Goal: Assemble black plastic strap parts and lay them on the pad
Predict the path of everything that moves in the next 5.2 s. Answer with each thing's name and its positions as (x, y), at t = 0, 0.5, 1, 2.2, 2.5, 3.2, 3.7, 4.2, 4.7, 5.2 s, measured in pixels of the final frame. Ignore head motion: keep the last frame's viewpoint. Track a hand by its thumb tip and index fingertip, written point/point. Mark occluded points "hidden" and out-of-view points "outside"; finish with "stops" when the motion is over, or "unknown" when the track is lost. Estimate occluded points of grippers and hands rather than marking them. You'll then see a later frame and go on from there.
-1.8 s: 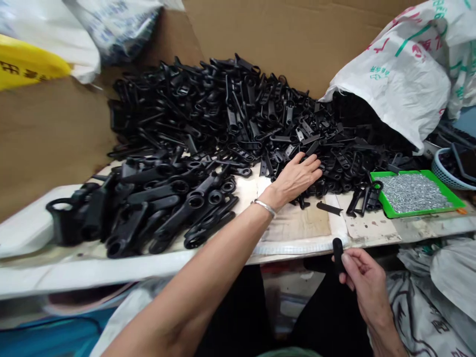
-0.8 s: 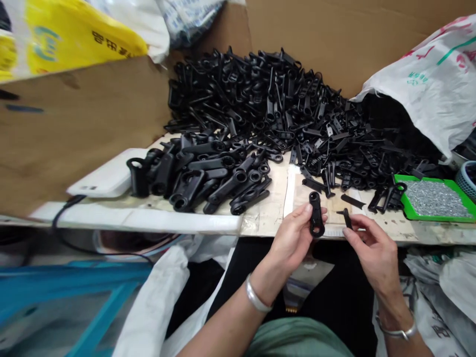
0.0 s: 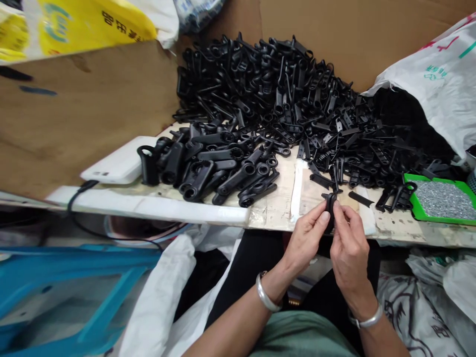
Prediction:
black plastic link with ring end: (328, 214) (325, 217) (333, 229) hidden hidden hidden hidden hidden hidden hidden
black plastic cover strip: (332, 210) (329, 213) (335, 227) hidden hidden hidden hidden hidden hidden hidden
black plastic link with ring end: hidden hidden hidden (321, 201) (309, 200) (299, 205) (299, 206) (302, 208) (305, 202) (307, 212)
black plastic cover strip: (321, 180) (321, 180) (321, 180) (321, 180) (321, 179) (322, 185) (325, 199) (327, 200) (309, 199) (310, 207)
left hand: (335, 213)/(338, 200) (338, 227)/(341, 212) (339, 240)/(347, 230) (304, 187)/(307, 181) (313, 198)/(313, 209) (299, 206)/(304, 201) (298, 207)/(304, 202) (303, 209)/(308, 201) (310, 210)/(310, 195) (311, 218)/(317, 202)
right hand: (338, 224)/(330, 201) (345, 226)/(331, 211) (337, 219)/(328, 217) (340, 196)/(334, 197) (331, 187)/(327, 182) (329, 190)/(326, 185) (337, 203)/(333, 201) (330, 212)/(327, 207) (312, 214)/(305, 203) (319, 213)/(315, 202)

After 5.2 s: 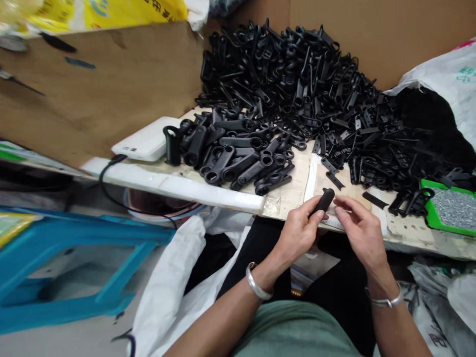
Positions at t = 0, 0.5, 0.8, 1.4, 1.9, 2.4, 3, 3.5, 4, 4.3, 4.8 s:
black plastic link with ring end: (321, 206) (332, 215) (332, 214) (334, 219) (339, 221) (330, 206) (331, 215) (307, 201) (239, 132) hidden hidden
black plastic cover strip: (324, 202) (337, 212) (337, 211) (340, 215) (345, 217) (335, 200) (337, 214) (313, 199) hidden hidden hidden
black plastic cover strip: (335, 180) (335, 180) (335, 180) (335, 180) (335, 180) (335, 180) (335, 180) (335, 180) (331, 180) (351, 196) (431, 245)
left hand: (326, 213)/(332, 198) (335, 223)/(342, 206) (332, 221)/(340, 206) (333, 226)/(342, 218) (340, 228)/(346, 224) (338, 205)/(339, 205) (322, 219)/(325, 208) (304, 201)/(303, 197) (262, 155)/(257, 155) (297, 165)/(295, 163) (415, 222)/(424, 210)
right hand: (334, 208)/(330, 198) (343, 204)/(337, 198) (342, 207)/(338, 198) (338, 217)/(333, 206) (344, 218)/(338, 212) (350, 200)/(342, 192) (341, 218)/(336, 212) (325, 201)/(321, 196) (339, 186)/(331, 183) (359, 203)/(348, 194) (438, 250)/(434, 240)

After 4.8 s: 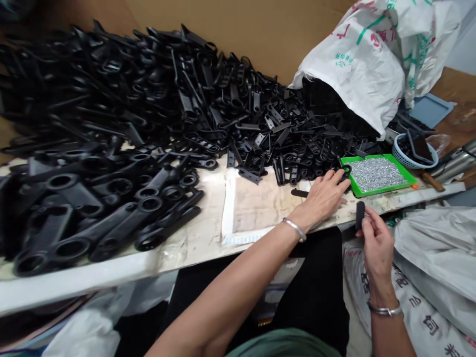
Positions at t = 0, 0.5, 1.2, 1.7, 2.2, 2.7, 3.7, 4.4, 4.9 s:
black plastic cover strip: (360, 215) (361, 219) (336, 212) (294, 240) (214, 283) (224, 235) (238, 239) (245, 240) (222, 239)
black plastic link with ring end: hidden (334, 175) (305, 185) (267, 246) (201, 245) (229, 239) (242, 241) (248, 242) (226, 241)
left hand: (343, 200)/(347, 186) (332, 189)/(340, 184) (302, 184)/(307, 179) (253, 234)/(273, 237) (189, 242)/(223, 224) (222, 234)/(243, 219) (244, 250)/(257, 225) (249, 251)/(262, 235) (213, 251)/(224, 237)
right hand: (364, 218)/(364, 208) (366, 223)/(363, 215) (336, 214)/(338, 205) (296, 236)/(290, 228) (235, 276)/(233, 277) (238, 238)/(242, 229) (238, 232)/(239, 217) (251, 228)/(252, 224) (259, 227)/(254, 222)

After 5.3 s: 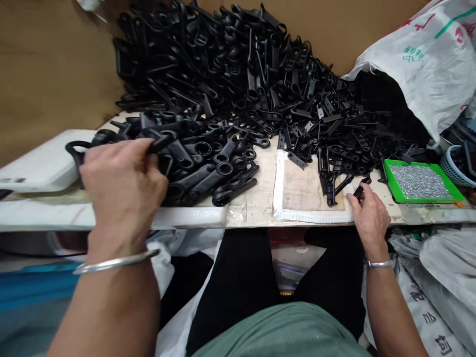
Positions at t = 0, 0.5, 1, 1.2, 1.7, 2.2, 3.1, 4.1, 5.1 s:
black plastic link with ring end: (361, 189) (304, 220) (281, 211) (278, 209) (285, 210) (285, 213) (258, 195) hidden hidden
black plastic cover strip: hidden hidden (326, 178) (323, 183) (293, 200) (293, 206) (267, 191) hidden hidden
black plastic link with ring end: hidden hidden hidden hidden (329, 187) (329, 187) (329, 187) (274, 209) (277, 201)
black plastic cover strip: hidden (295, 160) (295, 160) (295, 160) (295, 160) (295, 160) (295, 160) (294, 160) (297, 182)
left hand: (159, 157)/(156, 140) (295, 214)/(301, 208) (286, 204)/(295, 207) (285, 205)/(291, 199) (291, 208)/(295, 192) (293, 220)/(299, 198) (252, 206)/(261, 190) (285, 203)/(289, 219) (279, 198)/(285, 192)
right hand: (353, 195)/(362, 185) (320, 213)/(311, 213) (329, 184)/(328, 182) (322, 189)/(319, 182) (291, 205)/(297, 194) (297, 207)/(298, 195) (331, 198)/(325, 193) (303, 168)/(300, 168) (307, 189)/(305, 186)

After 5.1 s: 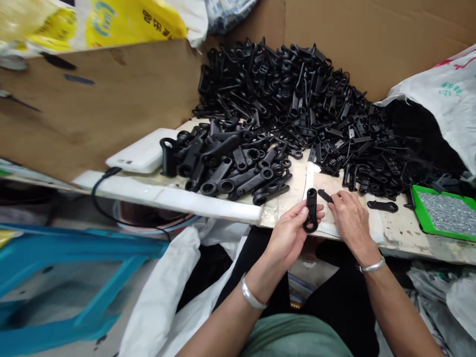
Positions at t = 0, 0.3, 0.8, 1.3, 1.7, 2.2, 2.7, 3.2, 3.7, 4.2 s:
black plastic link with ring end: (311, 210) (309, 211) (310, 213) (308, 212) (313, 208) (315, 207) (317, 217) (321, 227) (259, 183) (229, 143)
black plastic cover strip: (325, 195) (324, 195) (326, 194) (331, 192) (316, 202) (319, 203) (321, 212) (324, 224) (257, 181) (231, 141)
left hand: (312, 207)/(317, 203) (311, 208)/(315, 203) (313, 212)/(317, 205) (314, 210)/(316, 203) (317, 209)/(319, 195) (314, 215)/(317, 198) (318, 231)/(324, 204) (323, 235)/(333, 220) (260, 190)/(256, 178) (227, 147)/(223, 138)
right hand: (332, 203)/(330, 200) (333, 203)/(330, 200) (337, 199)/(332, 194) (335, 199)/(331, 194) (318, 212)/(317, 204) (315, 215)/(319, 209) (317, 220)/(322, 220) (325, 215)/(320, 215) (378, 211)/(371, 203) (386, 211)/(383, 203)

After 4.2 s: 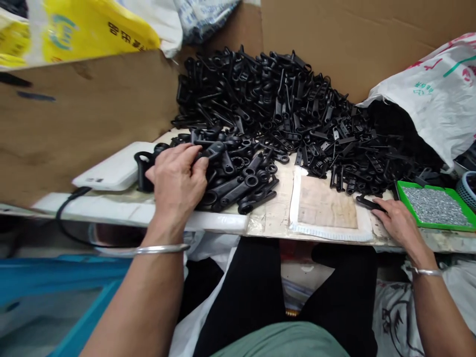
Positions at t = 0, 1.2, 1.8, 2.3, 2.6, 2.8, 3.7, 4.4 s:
black plastic link with ring end: (370, 204) (266, 205) (273, 211) (283, 218) (278, 221) (273, 227) (277, 218) (289, 231)
black plastic cover strip: hidden hidden (311, 186) (322, 211) (318, 211) (325, 207) (292, 213) (301, 223)
black plastic cover strip: hidden (296, 155) (298, 195) stops
left hand: (207, 156)/(203, 147) (269, 197)/(282, 198) (272, 203)/(283, 200) (281, 208)/(291, 205) (283, 208)/(292, 207) (287, 210)/(296, 212) (291, 213)/(301, 208) (309, 242)/(312, 215)
right hand: (375, 208)/(372, 200) (298, 158)/(303, 155) (318, 186)/(311, 187) (323, 204)/(321, 213) (320, 201)/(324, 197) (316, 209)/(324, 204) (296, 226)/(291, 206) (301, 223)/(301, 210)

